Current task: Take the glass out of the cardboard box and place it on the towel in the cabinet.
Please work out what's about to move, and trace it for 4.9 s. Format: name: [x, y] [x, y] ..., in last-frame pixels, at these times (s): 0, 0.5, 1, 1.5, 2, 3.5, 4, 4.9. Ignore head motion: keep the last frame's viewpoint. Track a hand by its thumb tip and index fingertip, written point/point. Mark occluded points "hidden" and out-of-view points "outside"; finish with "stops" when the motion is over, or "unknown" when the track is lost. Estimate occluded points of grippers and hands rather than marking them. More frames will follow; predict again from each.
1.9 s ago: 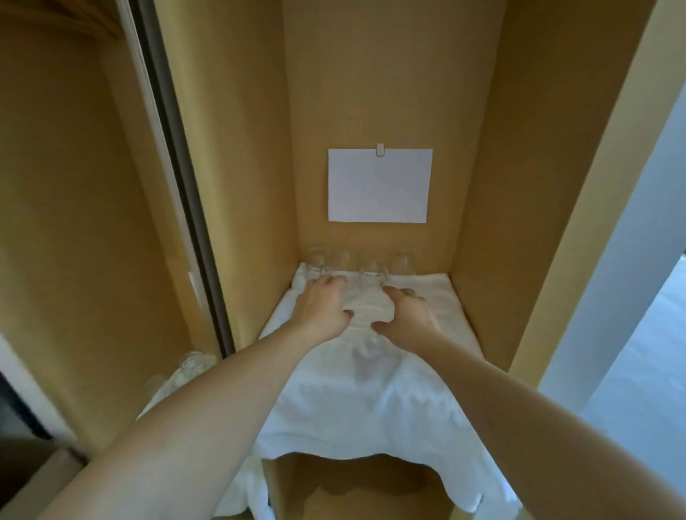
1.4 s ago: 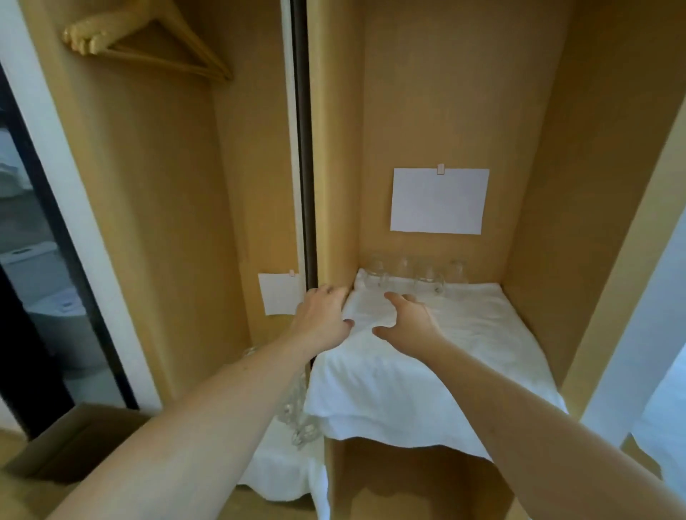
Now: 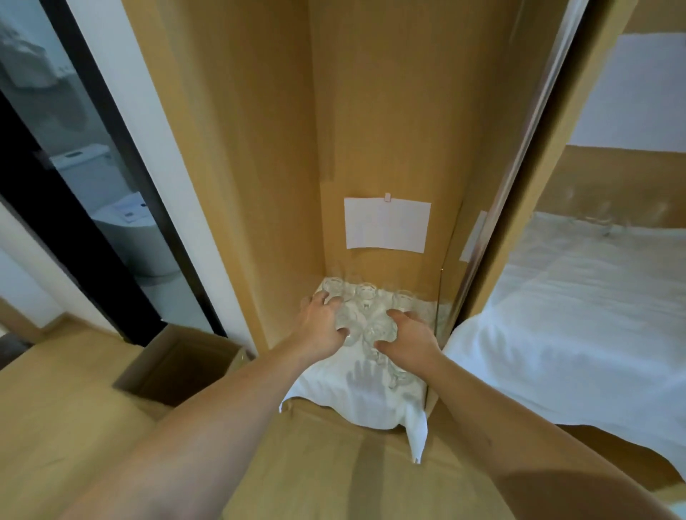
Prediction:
tall clear glass: hidden [348, 325] [348, 325] [348, 325] [348, 325] [339, 318] [327, 296] [323, 262]
dimpled glass mug: hidden [376, 337] [376, 337] [376, 337] [376, 337] [369, 331] [366, 311] [378, 281]
left hand: [349, 327]/[339, 296] [334, 309]/[331, 288] [331, 306]/[332, 288] [338, 320]/[336, 302] [343, 328]/[333, 308] [347, 326]/[336, 311] [335, 304]/[326, 289] [336, 258]/[326, 240]
right hand: [374, 341]/[389, 308] [354, 323]/[370, 307] [337, 322]/[358, 314] [351, 333]/[370, 331] [359, 346]/[378, 352] [359, 344]/[361, 353] [351, 323]/[354, 334] [358, 292]/[372, 312]

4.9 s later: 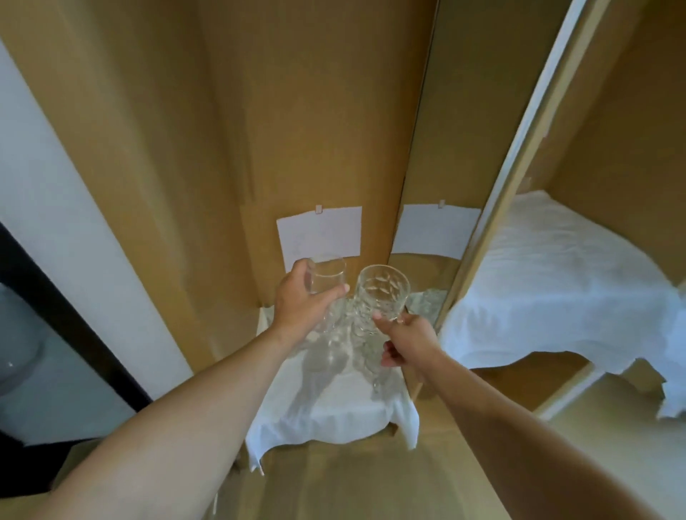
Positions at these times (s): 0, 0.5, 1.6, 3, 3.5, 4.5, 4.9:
tall clear glass: [327, 294] [505, 329] [590, 213] [538, 211] [536, 209] stops
dimpled glass mug: [382, 295] [549, 321] [641, 233] [562, 221] [557, 223] [546, 190] [544, 190]
left hand: [348, 285]/[321, 269] [540, 317]/[490, 284] [622, 200]/[568, 180] [541, 203]/[515, 199] [545, 199]/[515, 200] [536, 198]/[506, 203] [538, 197]/[507, 205]
right hand: [372, 313]/[386, 327] [543, 342]/[541, 355] [637, 239]/[639, 261] [565, 207]/[580, 202] [560, 237]/[544, 203] [538, 181]/[542, 182] [537, 183]/[552, 182]

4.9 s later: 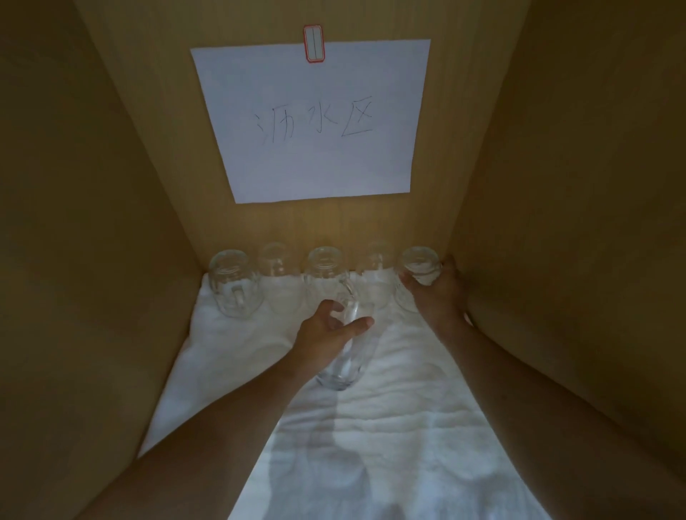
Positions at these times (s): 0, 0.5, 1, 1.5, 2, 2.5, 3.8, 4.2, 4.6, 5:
tall clear glass: [346, 345] [339, 352] [211, 381] [217, 335] [223, 325] hidden [164, 369] [164, 369] hidden hidden
left hand: [372, 315]/[345, 308] [361, 364]/[330, 318] [251, 398]/[228, 348] [208, 344]/[213, 299] [211, 315]/[230, 280] [228, 352]/[222, 285] outside outside outside outside
right hand: [398, 270]/[438, 260] [391, 297]/[399, 289] [320, 335]/[323, 327] [305, 334]/[309, 325] [294, 327]/[300, 310] [268, 340]/[276, 305] outside outside outside outside

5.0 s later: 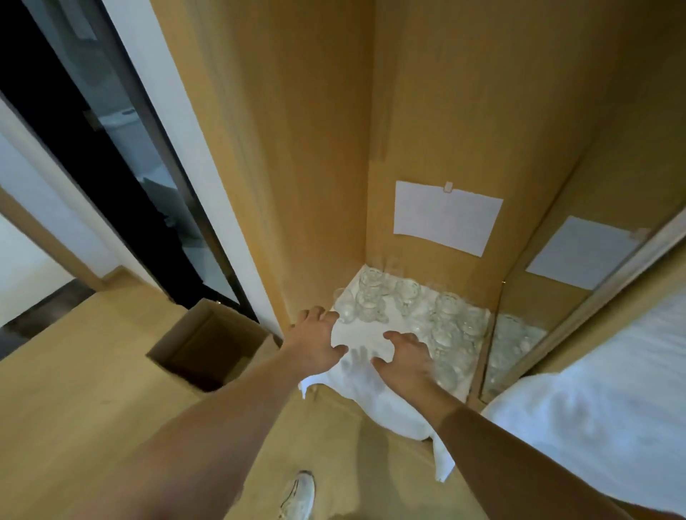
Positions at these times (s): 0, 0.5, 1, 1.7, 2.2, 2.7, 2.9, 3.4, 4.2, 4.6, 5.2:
tall clear glass: hidden [417, 323] [417, 323] [417, 323] [417, 323] [409, 331] [401, 332] [384, 309] [382, 295] [531, 444] outside
dimpled glass mug: [438, 385] [438, 385] [438, 385] [438, 385] [438, 387] [437, 377] [427, 367] [423, 328] [456, 334] outside outside
left hand: [347, 344]/[336, 313] [372, 318]/[374, 291] [402, 332]/[404, 312] [419, 348]/[412, 340] [426, 328]/[409, 300] [419, 333]/[409, 312] [414, 334]/[404, 315] [391, 295]/[386, 276] [382, 273]/[391, 241] [661, 495]/[616, 425] outside
right hand: [373, 355]/[383, 332] [393, 349]/[414, 336] [417, 363]/[435, 362] [420, 385]/[437, 391] [419, 389]/[420, 396] [417, 381]/[415, 388] [411, 373]/[412, 384] [399, 339]/[399, 361] [419, 351]/[438, 408] outside outside

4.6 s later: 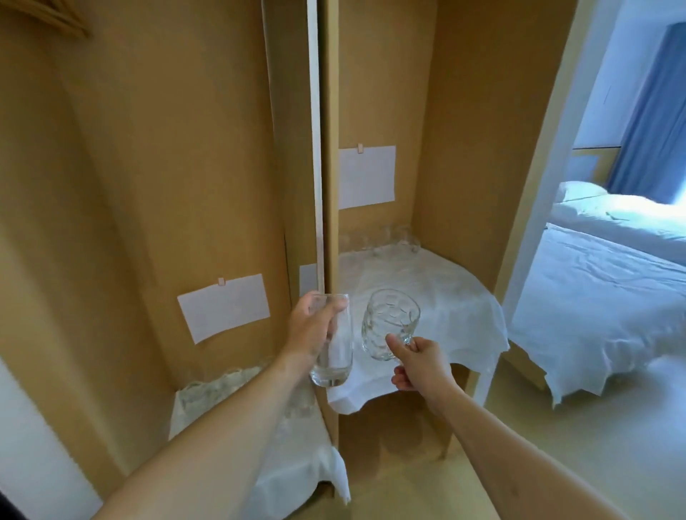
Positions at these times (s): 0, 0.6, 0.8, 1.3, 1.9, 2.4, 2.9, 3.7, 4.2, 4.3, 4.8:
tall clear glass: [331, 340] [395, 295] [394, 277] [380, 273] [371, 272] [368, 272] [363, 260] [353, 258] stops
dimpled glass mug: [389, 324] [440, 290] [435, 276] [409, 269] [391, 267] [387, 265] [399, 267] [402, 276] [396, 271] [392, 270] [379, 272]
left hand: [346, 299]/[336, 299] [410, 257]/[394, 263] [405, 242]/[392, 251] [391, 241]/[373, 249] [384, 259]/[361, 255] [388, 273]/[365, 267] [381, 260]/[356, 256] [356, 256]/[359, 244] [352, 256]/[355, 231] stops
right hand: [386, 336]/[399, 354] [441, 294]/[464, 310] [437, 275]/[456, 289] [410, 269]/[425, 277] [398, 268]/[415, 271] [398, 255]/[411, 262] [398, 250]/[408, 255] [393, 256]/[399, 254] [392, 263]/[388, 253] [389, 264]/[386, 251] [389, 266]/[372, 257]

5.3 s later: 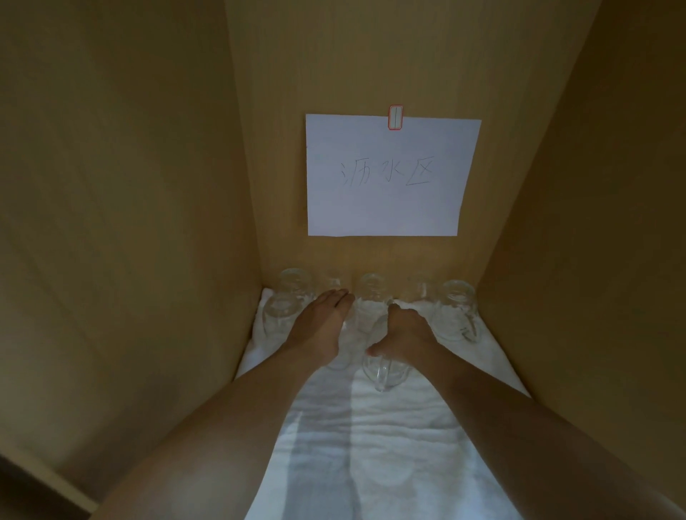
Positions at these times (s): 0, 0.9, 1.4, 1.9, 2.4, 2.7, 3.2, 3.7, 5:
tall clear glass: [336, 329] [336, 320] [337, 315] [337, 315] [337, 315] [337, 315] hidden hidden hidden
dimpled glass mug: [386, 356] [382, 340] [379, 327] [379, 327] [379, 327] [379, 327] hidden hidden hidden
left hand: [328, 330]/[352, 285] [342, 340]/[340, 291] [315, 405]/[287, 361] [277, 494]/[245, 436] outside outside outside outside [41, 508]/[16, 498]
right hand: [365, 352]/[391, 308] [375, 348]/[389, 305] [335, 390]/[342, 342] [303, 490]/[312, 415] outside outside outside outside [79, 502]/[125, 470]

